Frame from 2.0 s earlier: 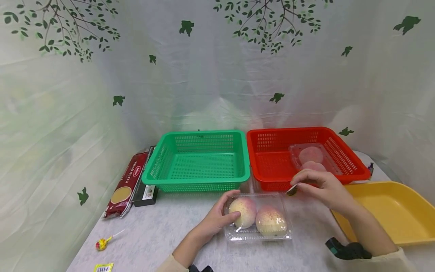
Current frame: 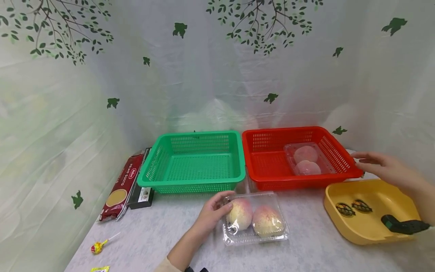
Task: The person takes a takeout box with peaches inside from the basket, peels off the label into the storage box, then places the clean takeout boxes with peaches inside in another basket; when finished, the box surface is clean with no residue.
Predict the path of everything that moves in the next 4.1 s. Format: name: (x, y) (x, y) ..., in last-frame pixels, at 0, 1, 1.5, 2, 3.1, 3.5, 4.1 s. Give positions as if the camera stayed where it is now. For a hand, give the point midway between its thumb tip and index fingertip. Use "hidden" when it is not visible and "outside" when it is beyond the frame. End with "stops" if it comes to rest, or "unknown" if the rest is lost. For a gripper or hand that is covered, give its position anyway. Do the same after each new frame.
clear plastic box of peaches: (254, 218) (253, 225) (256, 223) (258, 204) (275, 147) (280, 152) (281, 155)
left hand: (227, 198) (229, 211) (229, 208) (227, 191) (253, 144) (262, 150) (262, 152)
right hand: (345, 161) (334, 160) stops

